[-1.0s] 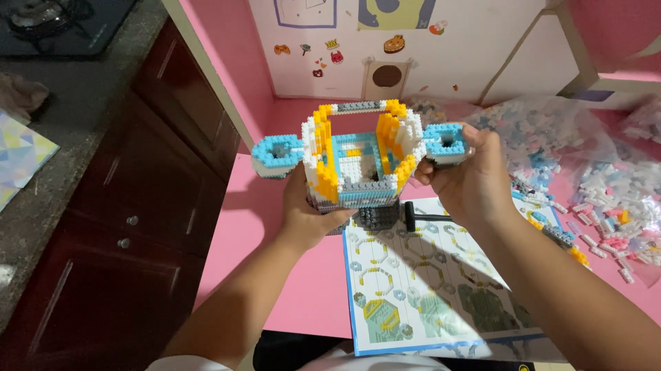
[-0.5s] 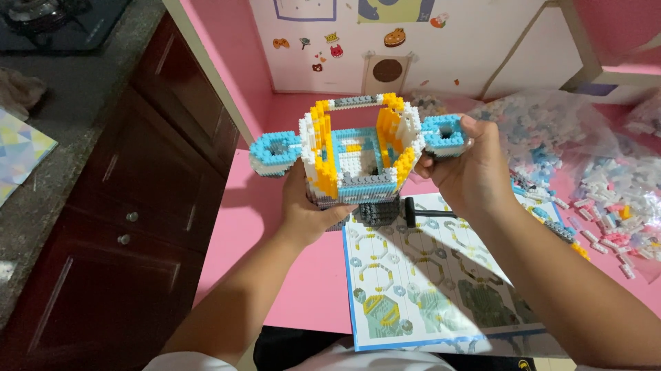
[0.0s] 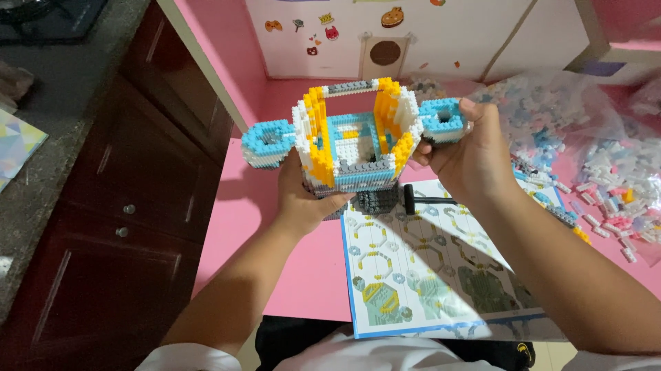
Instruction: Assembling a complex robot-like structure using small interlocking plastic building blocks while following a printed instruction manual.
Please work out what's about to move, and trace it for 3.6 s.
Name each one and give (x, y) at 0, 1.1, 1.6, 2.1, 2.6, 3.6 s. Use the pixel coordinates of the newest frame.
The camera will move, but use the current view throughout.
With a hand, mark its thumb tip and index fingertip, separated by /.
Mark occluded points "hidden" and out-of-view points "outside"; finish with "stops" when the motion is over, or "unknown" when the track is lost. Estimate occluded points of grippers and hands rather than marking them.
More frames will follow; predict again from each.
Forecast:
left hand: (352, 192)/(324, 150) (353, 193)/(325, 150) (353, 193)/(323, 148) (352, 192)/(321, 147) (350, 196)/(322, 152) (354, 179)/(353, 163)
right hand: (460, 105)/(435, 118) (461, 104)/(434, 121) (463, 104)/(440, 118) (460, 103)/(441, 119) (463, 106)/(437, 118) (444, 161)/(460, 108)

